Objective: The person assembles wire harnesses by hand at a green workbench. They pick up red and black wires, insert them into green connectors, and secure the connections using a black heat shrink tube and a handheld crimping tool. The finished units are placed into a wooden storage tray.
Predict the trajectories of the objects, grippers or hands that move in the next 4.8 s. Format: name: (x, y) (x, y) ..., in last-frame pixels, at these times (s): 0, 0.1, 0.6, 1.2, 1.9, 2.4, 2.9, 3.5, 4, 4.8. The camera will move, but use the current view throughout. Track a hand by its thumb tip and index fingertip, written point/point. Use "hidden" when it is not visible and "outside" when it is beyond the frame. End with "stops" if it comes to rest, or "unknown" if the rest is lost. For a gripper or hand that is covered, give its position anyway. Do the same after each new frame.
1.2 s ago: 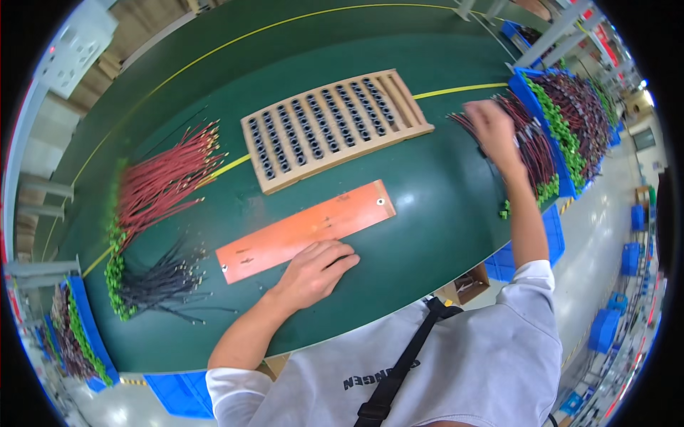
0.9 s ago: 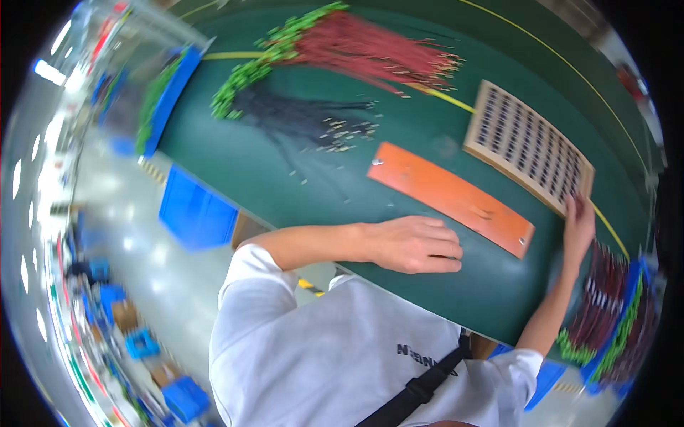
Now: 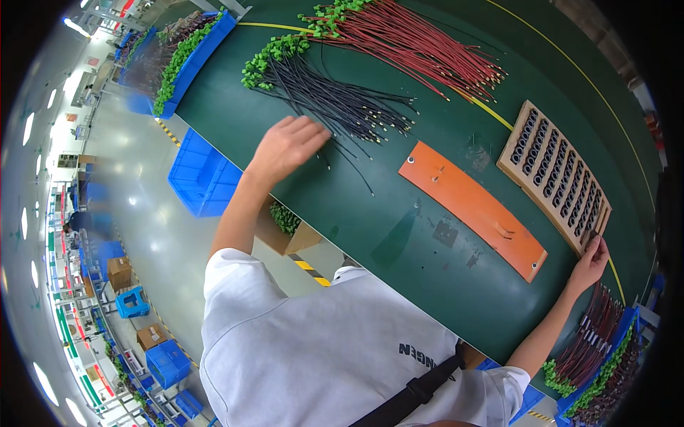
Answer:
red wire with green connector: hidden hidden hidden hidden hidden (407, 48) outside (409, 63) (518, 178) (515, 202)
black wire with green connector: (333, 139) (339, 146) (322, 54) hidden hidden hidden hidden hidden (517, 175) (513, 203)
black ferrite ring sleeve: hidden hidden hidden (589, 231) (589, 231) (589, 231) (588, 232) (602, 262) (588, 257) (558, 247)
left hand: (312, 145)/(325, 132) (321, 155)/(333, 142) (307, 59)/(318, 47) (380, 50)/(383, 46) (404, 61)/(405, 55) (406, 51)/(410, 46) outside outside (510, 176)/(513, 171) (510, 202)/(509, 201)
right hand: (597, 240)/(598, 236) (596, 239)/(598, 236) (594, 238)/(596, 236) (592, 235)/(594, 232) (592, 234)/(593, 232) (591, 233)/(592, 231) (592, 235)/(594, 233) (606, 262)/(608, 248) (559, 236)/(556, 222) (557, 236)/(563, 215)

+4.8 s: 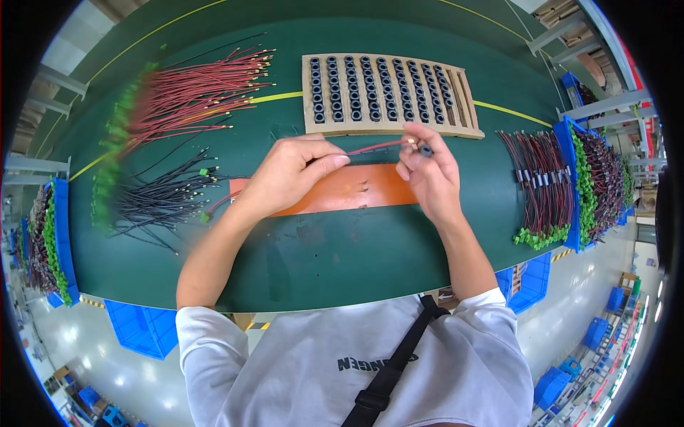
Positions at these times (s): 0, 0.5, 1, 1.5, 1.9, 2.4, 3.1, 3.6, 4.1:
red wire with green connector: (347, 155) (345, 153) (348, 156) (348, 160) (354, 165) (362, 169) (410, 152) (352, 160) (340, 164)
black wire with green connector: (347, 156) (343, 155) (346, 158) (346, 162) (351, 167) (360, 170) (335, 164) (347, 165) (334, 171)
black ferrite ring sleeve: (425, 152) (421, 141) (417, 145) (414, 149) (410, 153) (394, 164) (369, 158) (316, 171) (307, 178)
left hand: (340, 160)/(342, 158) (336, 159)/(342, 151) (341, 164)/(344, 154) (340, 167)/(340, 160) (347, 172)/(348, 163) (354, 178)/(356, 168) (317, 172)/(317, 170) (255, 197)/(260, 177) (248, 191)/(252, 181)
right hand: (415, 144)/(406, 122) (436, 130)/(417, 130) (435, 134)/(415, 136) (430, 140)/(413, 139) (418, 146)/(404, 128) (407, 155)/(381, 137) (383, 154)/(358, 149) (323, 164)/(306, 163) (313, 171)/(297, 169)

